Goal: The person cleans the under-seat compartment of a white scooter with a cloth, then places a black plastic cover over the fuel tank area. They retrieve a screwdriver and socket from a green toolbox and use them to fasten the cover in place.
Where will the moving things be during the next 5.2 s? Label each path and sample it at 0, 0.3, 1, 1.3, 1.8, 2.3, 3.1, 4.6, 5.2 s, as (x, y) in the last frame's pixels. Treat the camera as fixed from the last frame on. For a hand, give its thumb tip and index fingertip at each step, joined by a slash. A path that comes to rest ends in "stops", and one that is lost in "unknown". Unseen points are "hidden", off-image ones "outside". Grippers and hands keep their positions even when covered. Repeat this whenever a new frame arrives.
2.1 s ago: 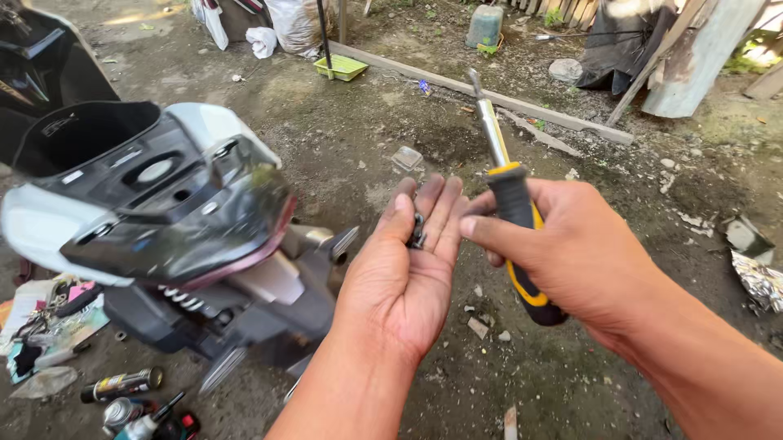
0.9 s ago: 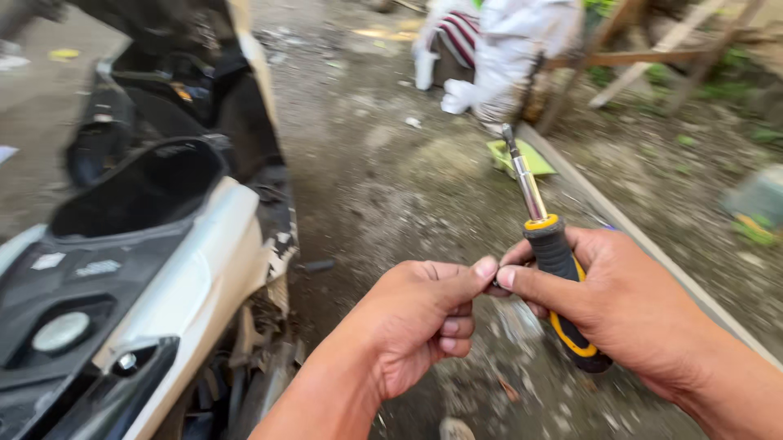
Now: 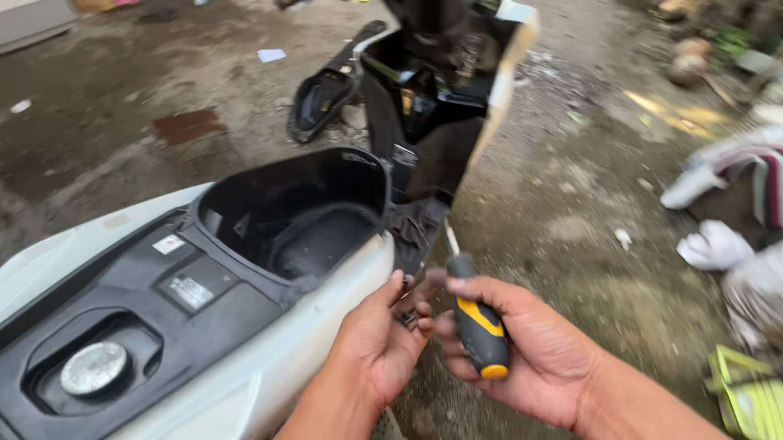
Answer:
yellow and black screwdriver: (472, 306) (432, 247) (433, 170) (438, 151) (451, 129) (384, 134) (270, 159) (252, 159) (242, 158)
small dark screws: (409, 306) hidden hidden hidden hidden (306, 151) (224, 183) hidden hidden
left hand: (393, 273)/(406, 279) (386, 211)/(386, 205) (374, 154)/(369, 151) (377, 138)/(381, 131) (381, 130)/(394, 125) (294, 153)/(302, 146) (215, 190)/(223, 182) (211, 201)/(223, 205) (208, 202)/(215, 213)
right hand: (460, 284)/(438, 287) (422, 224)/(443, 279) (477, 143)/(456, 147) (497, 100)/(480, 142) (475, 127)/(464, 150) (406, 138)/(391, 139) (281, 171)/(287, 159) (255, 164)/(268, 158) (249, 162)/(250, 155)

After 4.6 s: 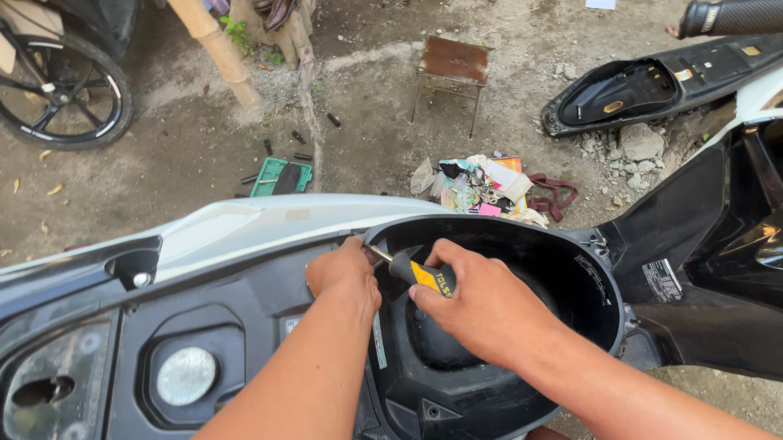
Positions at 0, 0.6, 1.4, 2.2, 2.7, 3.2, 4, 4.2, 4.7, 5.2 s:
yellow and black screwdriver: (416, 274) (407, 262) (403, 261) (405, 261) (400, 264) (402, 263) (398, 262) (411, 259) (409, 269) (405, 259)
left hand: (357, 237)/(364, 253) (353, 237)/(353, 250) (354, 243)/(355, 243) (379, 240)/(382, 262) (337, 237)/(339, 223) (340, 240)/(340, 226) (348, 239)/(340, 227) stops
right hand: (410, 294)/(437, 279) (406, 287)/(422, 255) (401, 283)/(417, 243) (388, 278)/(418, 245) (413, 261)/(420, 284) (400, 278)/(428, 278) (415, 271)/(427, 284) (442, 231)/(447, 277) (431, 237)/(437, 287) (419, 245)/(433, 276)

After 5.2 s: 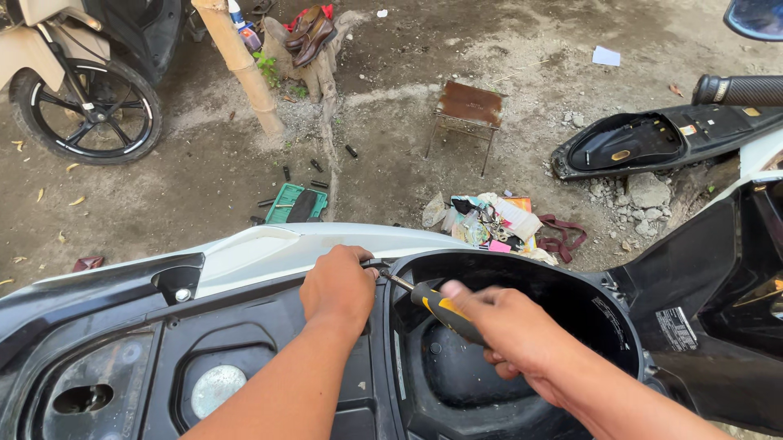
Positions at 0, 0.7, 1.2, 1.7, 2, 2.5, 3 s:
right hand: (448, 288)/(458, 320) (437, 328)/(468, 312) (446, 342)/(478, 290) (436, 332)/(468, 291) (438, 308)/(445, 347) (412, 311)/(420, 282) (420, 332)/(425, 294)

